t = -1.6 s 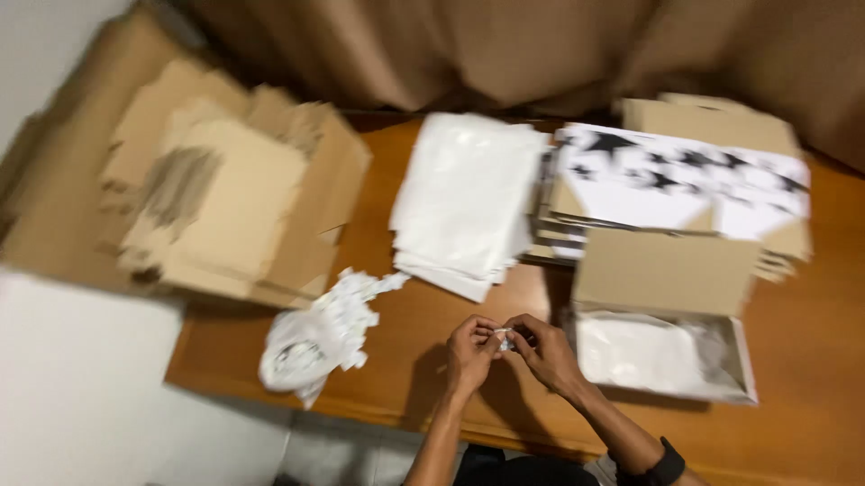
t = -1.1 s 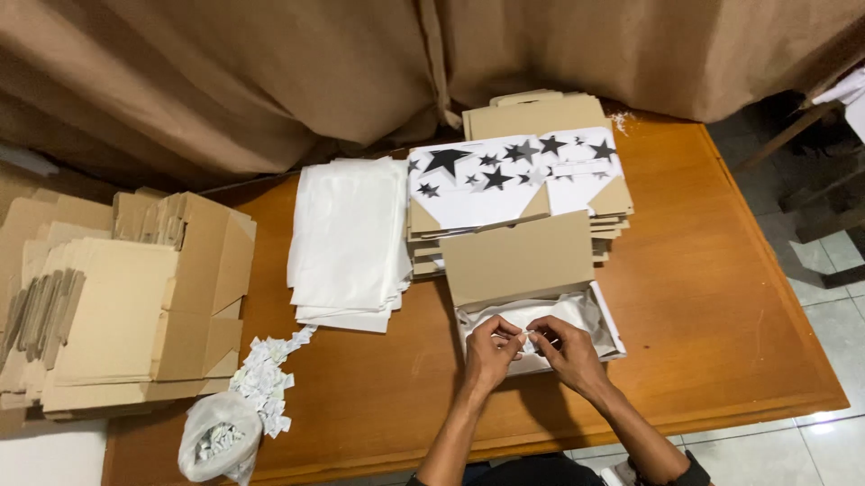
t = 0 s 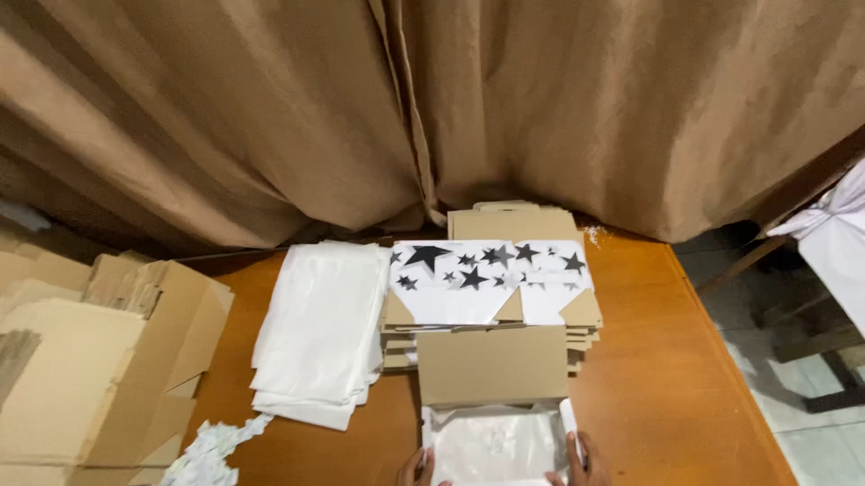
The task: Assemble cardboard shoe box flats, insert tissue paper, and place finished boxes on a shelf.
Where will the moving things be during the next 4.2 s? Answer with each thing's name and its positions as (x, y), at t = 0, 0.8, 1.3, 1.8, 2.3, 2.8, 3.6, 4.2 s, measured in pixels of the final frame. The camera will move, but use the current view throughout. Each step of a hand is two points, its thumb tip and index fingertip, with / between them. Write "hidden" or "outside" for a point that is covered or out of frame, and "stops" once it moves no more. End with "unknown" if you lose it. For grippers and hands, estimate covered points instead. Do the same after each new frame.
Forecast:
star-patterned shoe box with tissue paper: (496, 425) (499, 407) (489, 425) (481, 414) (475, 417) stops
left hand: (448, 476)/(432, 449) (415, 360)/(401, 351) (417, 364)/(407, 354) (415, 400)/(413, 394) (457, 464)/(451, 426) (457, 481)/(455, 446) (451, 469)/(459, 451) (457, 480)/(460, 458)
right hand: (548, 472)/(572, 434) (552, 368)/(575, 341) (568, 362)/(564, 353) (546, 394)/(548, 387) (497, 466)/(504, 436) (503, 472)/(498, 456) (502, 477)/(487, 454) (491, 479)/(484, 456)

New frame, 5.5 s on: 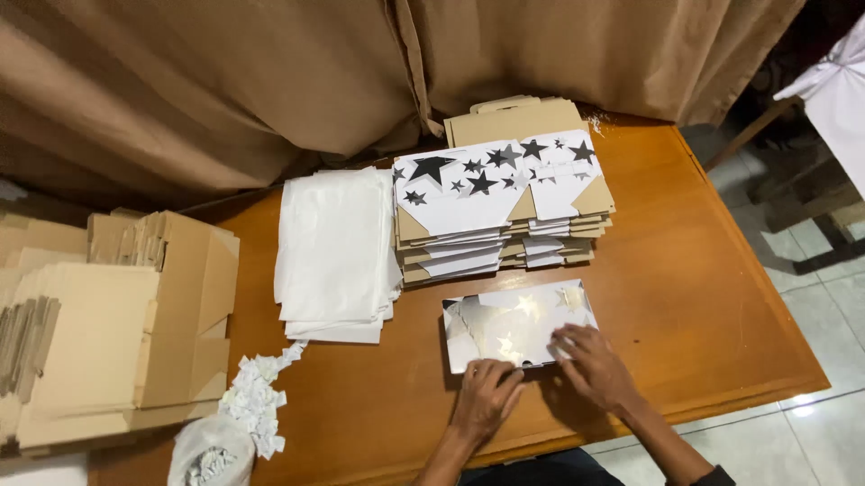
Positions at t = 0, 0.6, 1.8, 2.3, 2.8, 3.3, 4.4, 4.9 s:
star-patterned shoe box with tissue paper: (520, 328) (510, 342) hidden outside hidden hidden hidden hidden
left hand: (521, 387)/(520, 374) (590, 402)/(550, 378) unknown
right hand: (562, 358)/(555, 340) (585, 323)/(567, 292) unknown

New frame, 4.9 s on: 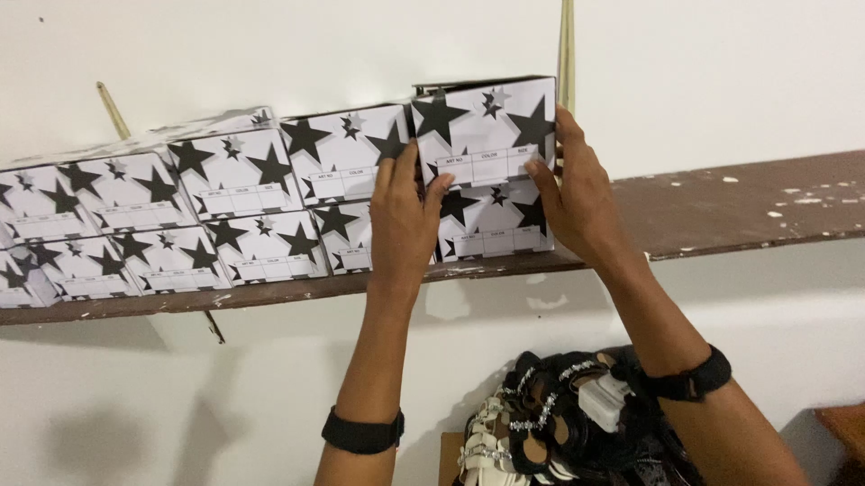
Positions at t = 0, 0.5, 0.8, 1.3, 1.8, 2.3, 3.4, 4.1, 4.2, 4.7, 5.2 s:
left hand: (455, 175)/(415, 142) (448, 202)/(437, 166) (447, 221)/(433, 182) outside outside unknown
right hand: (530, 163)/(556, 108) (521, 200)/(527, 161) (537, 229)/(546, 181) outside/(718, 484) outside unknown

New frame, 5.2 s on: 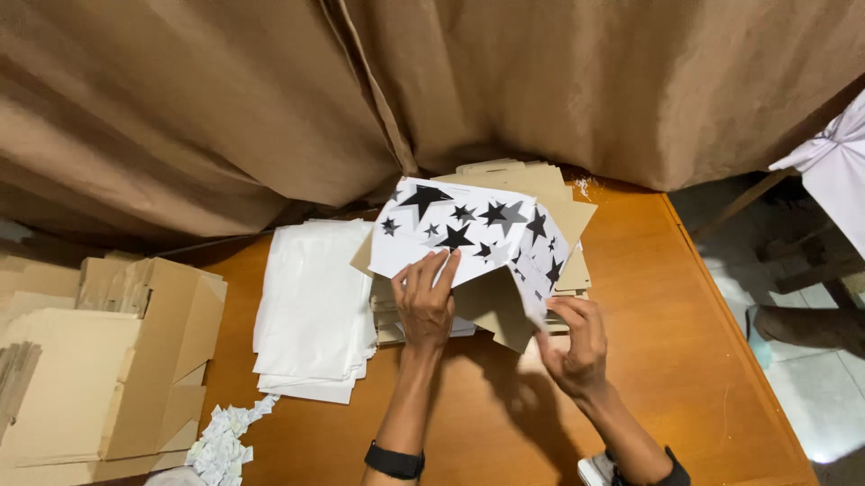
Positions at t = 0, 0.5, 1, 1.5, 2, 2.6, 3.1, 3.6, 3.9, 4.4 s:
star-patterned folding shoe box flat: (473, 246) (487, 266) (520, 422) (526, 455) (511, 431) (507, 427) (504, 425) (504, 434) stops
left hand: (431, 284)/(452, 252) (465, 345)/(437, 310) outside/(399, 465) (434, 472)/(424, 452) (461, 418)/(448, 400) (502, 473)/(466, 404) (497, 423)/(470, 353) (504, 452)/(465, 383) outside/(478, 410) outside/(502, 459)
right hand: (538, 321)/(552, 305) (494, 475)/(572, 381) outside/(609, 470) outside/(578, 470) (535, 482)/(549, 421) (524, 473)/(545, 410) (550, 472)/(538, 407) (515, 466)/(517, 416) (512, 471)/(517, 416) (505, 476)/(514, 416)

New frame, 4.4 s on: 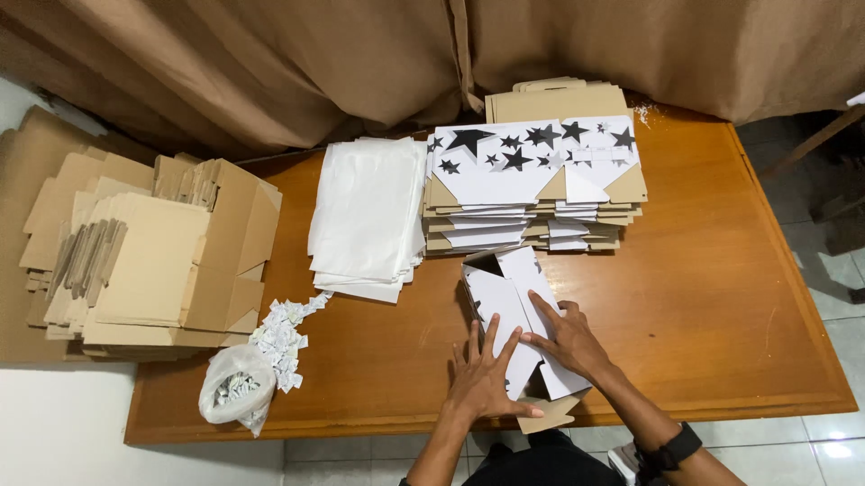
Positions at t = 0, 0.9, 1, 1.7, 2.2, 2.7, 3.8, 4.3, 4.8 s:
star-patterned folding shoe box flat: (522, 331) (524, 335) (524, 329) (524, 331) (513, 338) (508, 331) (500, 341) (505, 346) (506, 345)
left hand: (537, 427)/(519, 331) (494, 317)/(459, 286) (480, 286)/(447, 256) (466, 298)/(449, 278) (431, 347)/(435, 303) (436, 337)/(430, 308) (449, 360)/(450, 322) (473, 371)/(457, 335) (473, 378)/(471, 347)
right hand: (520, 340)/(531, 296) (529, 342)/(544, 299) (537, 342)/(554, 299) (547, 349)/(542, 301) (617, 291)/(601, 282) (561, 389)/(570, 313) (555, 385)/(541, 339) (546, 395)/(547, 340) (547, 393)/(547, 333)

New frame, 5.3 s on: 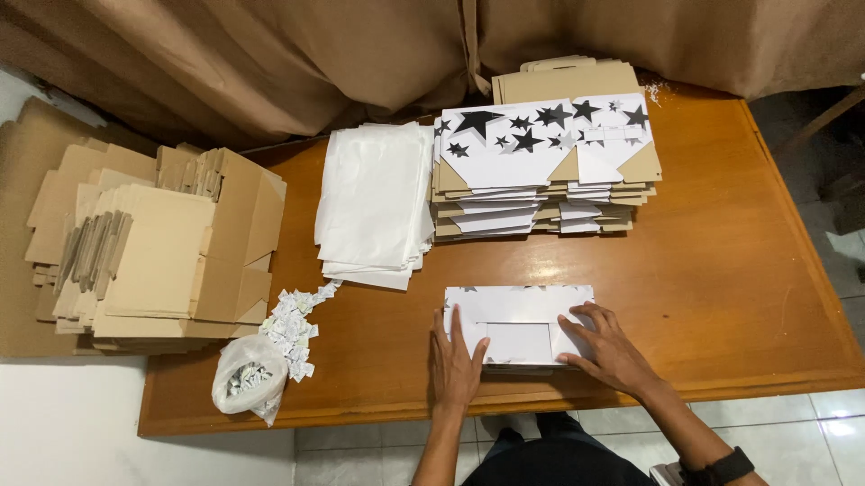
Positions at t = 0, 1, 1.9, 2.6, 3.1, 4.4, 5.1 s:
star-patterned folding shoe box flat: (519, 328) (540, 279) (544, 302) (577, 293) (573, 310) (567, 301) (544, 310)
left hand: (490, 339)/(457, 308) (478, 341)/(447, 314) (475, 315)/(464, 300) (539, 323)/(540, 310) (488, 301)/(481, 290) (492, 346)/(465, 331) (397, 339)/(380, 331)
right hand: (560, 363)/(560, 318) (613, 321)/(635, 291) (579, 358)/(594, 330) (621, 357)/(619, 351) (648, 288)/(655, 270) (625, 317)/(640, 285) (436, 336)/(439, 307)

